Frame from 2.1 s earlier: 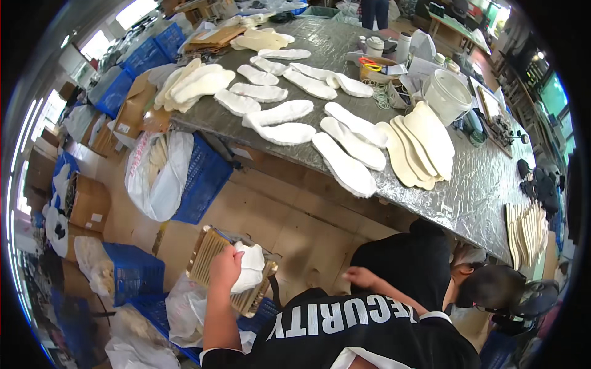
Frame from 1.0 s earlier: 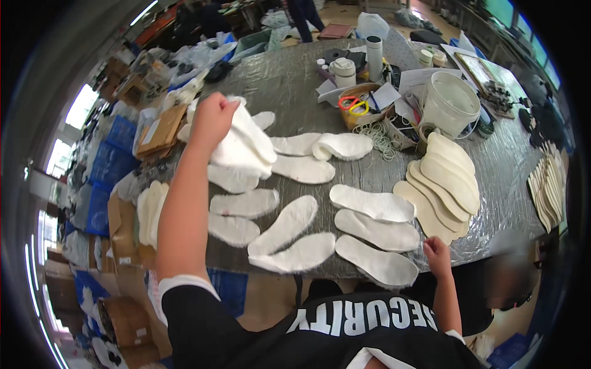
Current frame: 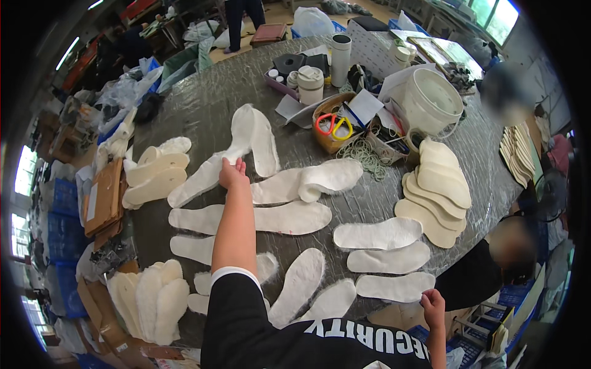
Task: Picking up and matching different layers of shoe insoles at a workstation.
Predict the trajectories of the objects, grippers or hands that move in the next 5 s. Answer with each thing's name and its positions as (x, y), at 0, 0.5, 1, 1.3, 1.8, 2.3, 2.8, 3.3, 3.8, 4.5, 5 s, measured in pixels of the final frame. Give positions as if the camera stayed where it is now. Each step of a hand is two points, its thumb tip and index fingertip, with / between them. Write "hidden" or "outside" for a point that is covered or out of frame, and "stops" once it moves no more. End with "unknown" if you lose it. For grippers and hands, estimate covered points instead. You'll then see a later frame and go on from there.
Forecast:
bunch of white fleece insoles: (253, 137) (258, 153) stops
cream foam insole: hidden hidden hidden hidden hidden hidden hidden hidden (440, 186) (441, 185) (510, 188)
left hand: (222, 156)/(230, 162) (218, 153)/(220, 163) (232, 208)/(235, 219) (253, 316)/(251, 314) (282, 366)/(298, 365) (243, 317)/(245, 317) (201, 285)/(198, 282) (182, 292)/(179, 297) (285, 225)/(283, 223) (420, 175)/(410, 174) (410, 160)/(408, 165)
right hand: (422, 297)/(422, 297) (420, 304)/(420, 304) (394, 300)/(395, 298) (359, 315)/(360, 312) (303, 366)/(299, 361) (299, 307)/(311, 307) (275, 262)/(271, 247) (394, 221)/(394, 218) (422, 191)/(425, 175) (428, 191)/(430, 183) (531, 196)/(530, 189)

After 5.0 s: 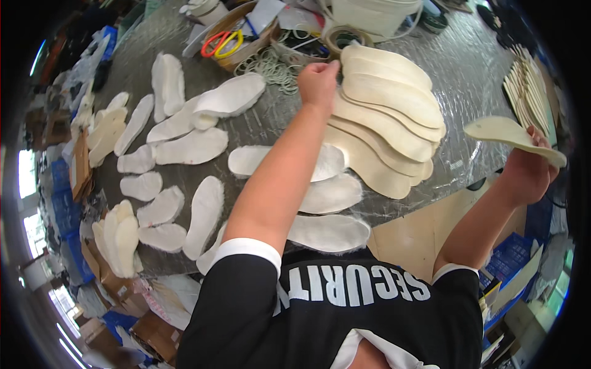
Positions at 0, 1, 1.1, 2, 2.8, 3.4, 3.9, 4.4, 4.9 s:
cream foam insole: (513, 137) (247, 256) (247, 257) (239, 247) (236, 245) (243, 246) (241, 246) (237, 249) (240, 239)
left hand: (344, 66)/(343, 73) (254, 282)/(231, 261) (256, 286)/(230, 263) (237, 273)/(227, 252) (234, 270)/(226, 249) (242, 268)/(231, 246) (244, 266)/(234, 244) (236, 271)/(220, 248) (210, 268)/(204, 265)
right hand: (543, 165)/(543, 152) (260, 242)/(254, 233) (260, 244)/(255, 234) (275, 245)/(271, 221) (273, 244)/(268, 222) (279, 248)/(277, 224) (264, 264)/(235, 232) (263, 253)/(231, 229) (217, 266)/(205, 257)

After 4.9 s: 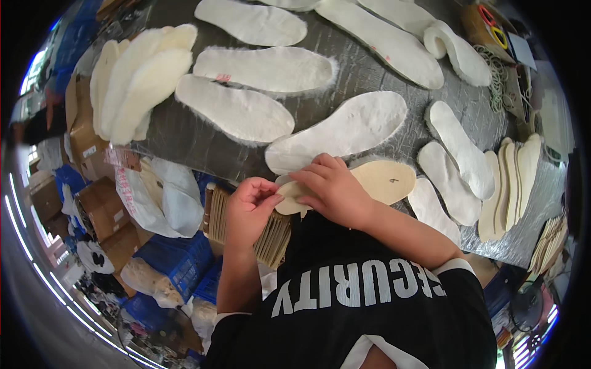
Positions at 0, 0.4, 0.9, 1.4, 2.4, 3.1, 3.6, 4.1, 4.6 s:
white fleece insole: (283, 181) (296, 180) (297, 180) (294, 179) (312, 186) (310, 196) (309, 205) (311, 203) (317, 206)
cream foam insole: (356, 184) (347, 188) (337, 188) (336, 188) (336, 198) (327, 192) (306, 192) (311, 194) (314, 197)
white fleece insole: (338, 132) (338, 132) (338, 132) (338, 132) (345, 109) (339, 118) stops
left hand: (278, 196)/(273, 187) (283, 191)/(286, 189) (287, 199)/(290, 196) (286, 199)/(287, 199) (287, 206)/(281, 196) (281, 184)/(280, 184) (281, 211)/(267, 201) (286, 205)/(277, 200) (285, 201)/(275, 202)
right hand: (304, 202)/(295, 181) (307, 192)/(303, 187) (310, 183)/(311, 178) (309, 181)/(309, 175) (335, 153)/(324, 144) (320, 190)/(314, 171) (329, 214)/(293, 171) (325, 232)/(290, 187) (335, 238)/(298, 199)

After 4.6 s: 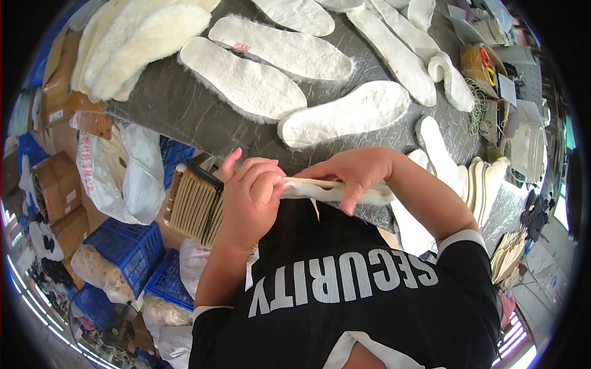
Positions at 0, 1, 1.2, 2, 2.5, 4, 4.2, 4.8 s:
white fleece insole: (320, 192) (312, 202) (314, 196) (323, 198) (326, 211) (323, 226) (323, 225) (316, 172)
cream foam insole: (319, 183) (317, 187) (317, 187) (328, 182) (324, 188) (324, 215) (329, 215) hidden
left hand: (288, 183)/(277, 184) (302, 193)/(296, 190) (285, 199)/(291, 193) (313, 199)/(312, 190) (316, 209)/(318, 207) (321, 225)/(319, 209) (315, 229)/(313, 208) (298, 192)/(293, 160)
right hand: (344, 222)/(294, 186) (313, 204)/(320, 190) (333, 212)/(323, 185) (326, 209)/(326, 192) (329, 194)/(330, 199) (337, 231)/(328, 219) (343, 229)/(332, 218) (327, 208)/(325, 170)

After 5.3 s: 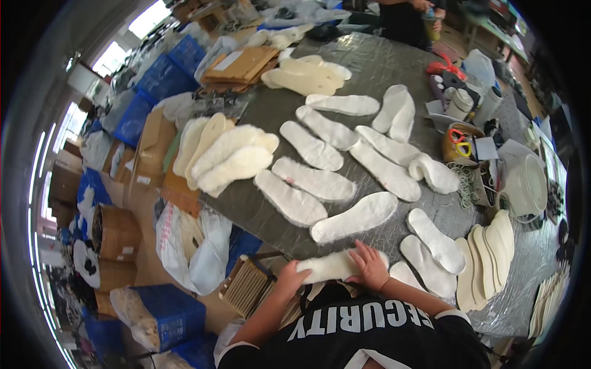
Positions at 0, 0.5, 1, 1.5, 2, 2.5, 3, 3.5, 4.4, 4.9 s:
white fleece insole: (332, 266) (325, 106) hidden hidden hidden hidden hidden (183, 137) hidden hidden
cream foam insole: hidden (334, 94) (310, 87) (310, 87) (310, 87) (310, 87) (298, 76) (183, 132) hidden hidden
white fleece insole: (406, 276) (406, 276) (406, 276) (406, 276) (406, 276) (406, 276) (406, 276) (406, 276) (409, 292) (357, 255)
left hand: (309, 272)/(303, 265) (257, 111)/(270, 100) (299, 125)/(300, 113) (359, 179)/(366, 169) (370, 197)/(373, 188) (284, 99)/(285, 110) (287, 78)/(287, 76) (177, 158)/(173, 162) (387, 258)/(387, 255) (311, 237)/(315, 234)
right hand: (347, 280)/(350, 250) (372, 257)/(382, 237) (375, 272)/(382, 260) (402, 313)/(408, 311) (421, 342)/(426, 339) (406, 352)/(405, 353) (422, 342)/(420, 345) (425, 340)/(425, 338) (433, 315)/(432, 312) (400, 292)/(407, 284)

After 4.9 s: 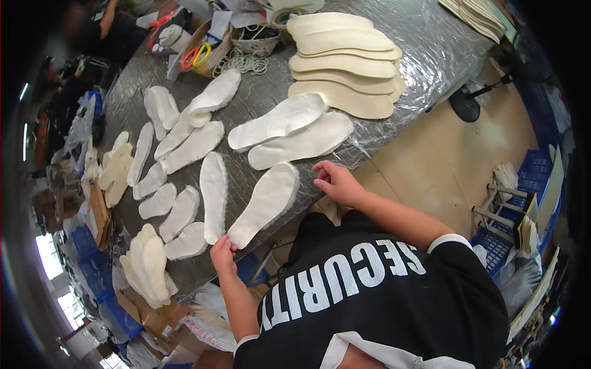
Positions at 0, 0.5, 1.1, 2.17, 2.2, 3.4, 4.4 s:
cream foam insole: (345, 41) (345, 41) (345, 43) (318, 62) (314, 70) (267, 203) (184, 229)
left hand: (226, 239)/(227, 233) (226, 220)/(223, 213) (242, 194)/(241, 190) (275, 115)/(255, 81) (287, 114)/(261, 68) (271, 232)/(258, 209) (187, 238)/(169, 226)
right hand: (314, 184)/(314, 171) (380, 82)/(381, 80) (392, 40)/(393, 41) (337, 45)/(328, 40) (328, 52)/(322, 48) (305, 194)/(291, 183) (295, 186)/(299, 188)

